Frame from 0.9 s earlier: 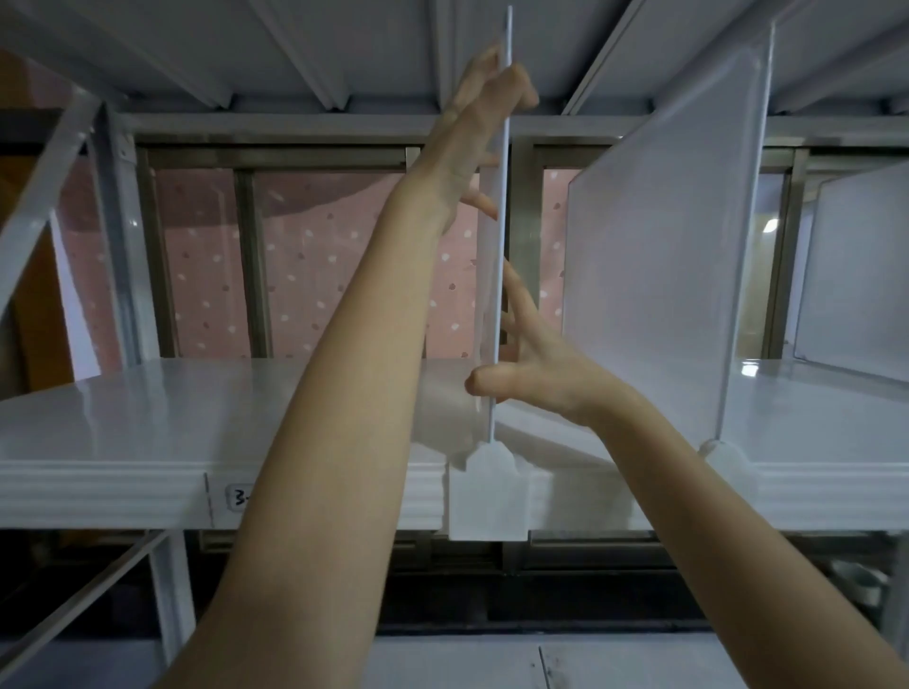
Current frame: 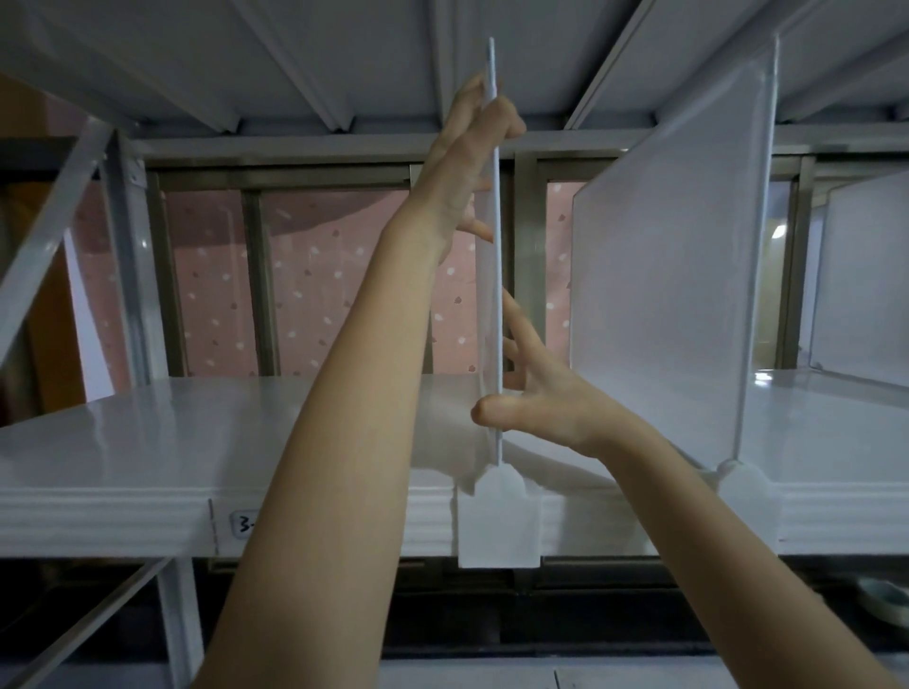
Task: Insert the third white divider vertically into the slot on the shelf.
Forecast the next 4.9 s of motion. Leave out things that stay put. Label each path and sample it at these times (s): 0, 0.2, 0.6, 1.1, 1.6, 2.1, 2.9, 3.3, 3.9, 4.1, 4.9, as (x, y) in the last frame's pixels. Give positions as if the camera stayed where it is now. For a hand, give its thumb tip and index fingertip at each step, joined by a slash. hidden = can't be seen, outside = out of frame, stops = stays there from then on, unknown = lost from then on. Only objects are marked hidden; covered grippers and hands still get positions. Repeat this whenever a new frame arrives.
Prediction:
white divider panel with clip base: (491, 291) (491, 291) (492, 293) (492, 288) (492, 284) (492, 288) (490, 314) (444, 320) (323, 328) (313, 327) (257, 332)
left hand: (527, 115)/(522, 90) (515, 117)/(510, 85) (530, 119)/(488, 75) (517, 390)/(502, 305) (518, 550)/(509, 434) (485, 579)/(472, 453) (482, 525)/(457, 451) (444, 523)/(412, 449) (315, 519)/(287, 451) (304, 523)/(278, 452) (219, 542)/(227, 474)
right hand: (473, 410)/(482, 280) (471, 412)/(482, 285) (457, 415)/(478, 300) (484, 523)/(498, 374) (525, 576)/(516, 463) (512, 553)/(522, 465) (499, 529)/(519, 465) (465, 527)/(476, 467) (350, 527)/(358, 471) (339, 530)/(347, 475) (268, 527)/(281, 475)

